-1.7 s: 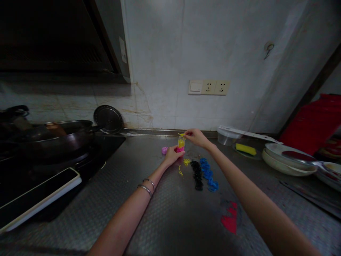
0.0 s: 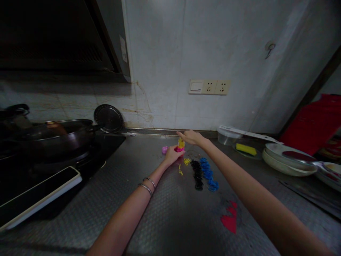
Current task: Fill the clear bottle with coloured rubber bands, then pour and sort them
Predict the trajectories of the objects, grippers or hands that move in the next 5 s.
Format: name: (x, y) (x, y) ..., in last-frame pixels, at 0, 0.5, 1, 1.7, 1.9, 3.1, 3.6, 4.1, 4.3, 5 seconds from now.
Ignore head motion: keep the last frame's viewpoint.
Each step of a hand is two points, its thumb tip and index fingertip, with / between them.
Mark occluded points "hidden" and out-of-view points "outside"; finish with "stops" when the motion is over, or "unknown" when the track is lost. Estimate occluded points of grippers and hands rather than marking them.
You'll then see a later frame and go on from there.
bunch of yellow rubber bands: (187, 161) (187, 161) (187, 161) (186, 162) (185, 156) (182, 137) hidden hidden hidden hidden
right hand: (177, 133)/(184, 140) (183, 131)/(185, 137) (187, 162)/(186, 159) (186, 162)/(186, 163) (187, 157)/(186, 157) (183, 133)/(183, 138) (192, 163)/(189, 164) (188, 164)/(187, 164) (185, 168)/(183, 168) (183, 174)/(182, 173)

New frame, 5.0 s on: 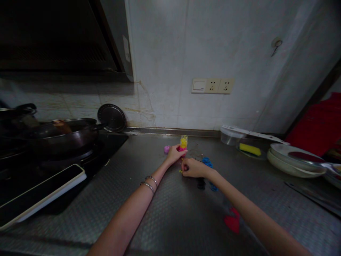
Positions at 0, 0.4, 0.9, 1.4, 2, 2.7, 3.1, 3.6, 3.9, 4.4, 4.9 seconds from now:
small bunch of yellow rubber bands: (181, 171) (181, 167) (182, 167) (182, 167) (182, 167) (180, 166) (181, 163) (185, 135) (185, 137) hidden hidden
yellow rubber band: hidden hidden hidden hidden hidden hidden (178, 167) (178, 167) (178, 167) (179, 169) (186, 146)
right hand: (185, 173)/(185, 172) (187, 167)/(184, 168) (184, 161)/(184, 161) (187, 165)/(185, 165) (185, 169)/(178, 165) (185, 168)/(179, 166) (186, 164)/(181, 161) (188, 135)/(185, 133) (185, 135)/(184, 135) (181, 169)/(177, 168) (187, 150)/(183, 149)

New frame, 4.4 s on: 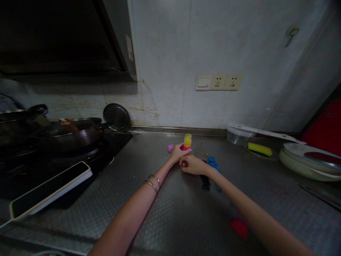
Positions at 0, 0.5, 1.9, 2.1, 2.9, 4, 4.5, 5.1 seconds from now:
yellow rubber band: (182, 169) (189, 145) hidden hidden hidden hidden hidden hidden
right hand: (184, 169)/(181, 167) (191, 149)/(187, 148) unknown

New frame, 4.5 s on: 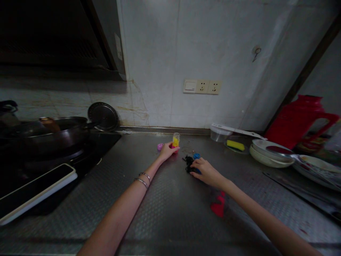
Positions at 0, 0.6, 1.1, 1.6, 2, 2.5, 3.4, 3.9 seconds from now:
bunch of black rubber bands: (192, 170) (192, 169) (190, 155) (178, 129) (175, 133) (175, 136) stops
right hand: (191, 173)/(190, 168) (192, 172)/(189, 171) (189, 158)/(187, 157) (180, 131)/(179, 131) (178, 134)/(176, 134) (176, 134)/(177, 138) (176, 130)/(179, 136) (179, 137)/(179, 131)

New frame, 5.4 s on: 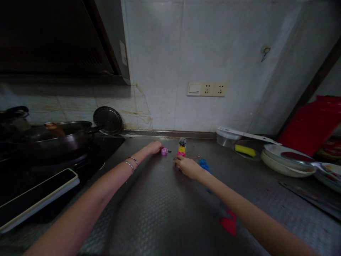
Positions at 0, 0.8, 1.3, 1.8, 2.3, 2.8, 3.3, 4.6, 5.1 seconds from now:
black rubber band: (161, 149) (170, 138) (181, 133) hidden hidden hidden hidden hidden hidden
black rubber band: (175, 159) (174, 163) (187, 133) (184, 137) hidden hidden hidden hidden hidden
black rubber band: (169, 151) (169, 151) (169, 151) (169, 151) (169, 151) (171, 151) (172, 151) (179, 137) hidden
left hand: (161, 149)/(163, 151) (168, 140)/(170, 141) (181, 135)/(182, 136) (174, 138)/(175, 138) (169, 149)/(170, 149) (168, 154)/(168, 154) (170, 153)/(171, 153) (177, 138)/(178, 138) (175, 159)/(175, 159)
right hand: (180, 166)/(175, 164) (177, 162)/(175, 164) (190, 134)/(187, 134) (185, 135)/(182, 135) (184, 138)/(181, 137) (192, 147)/(187, 146) (189, 158)/(186, 157) (189, 137)/(187, 138) (193, 141)/(190, 140)

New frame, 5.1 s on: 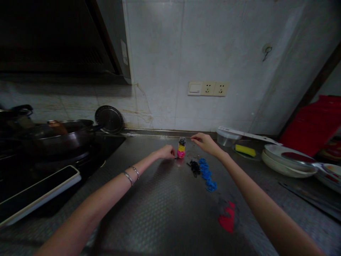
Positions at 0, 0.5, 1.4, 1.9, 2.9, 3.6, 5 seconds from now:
bunch of black rubber bands: (194, 168) (194, 168) (194, 168) (194, 168) (195, 166) (191, 164) (193, 148)
black rubber band: (175, 158) (174, 156) (183, 136) hidden hidden hidden hidden
left hand: (174, 158)/(175, 158) (174, 156)/(174, 158) (182, 136)/(184, 133) (188, 152)/(181, 139) (186, 154)/(183, 150) stops
right hand: (193, 140)/(190, 139) (204, 159)/(200, 157) (206, 161)/(203, 162) (202, 167)/(199, 160) (195, 169)/(191, 165) (191, 167)/(188, 165) (195, 150)/(192, 147)

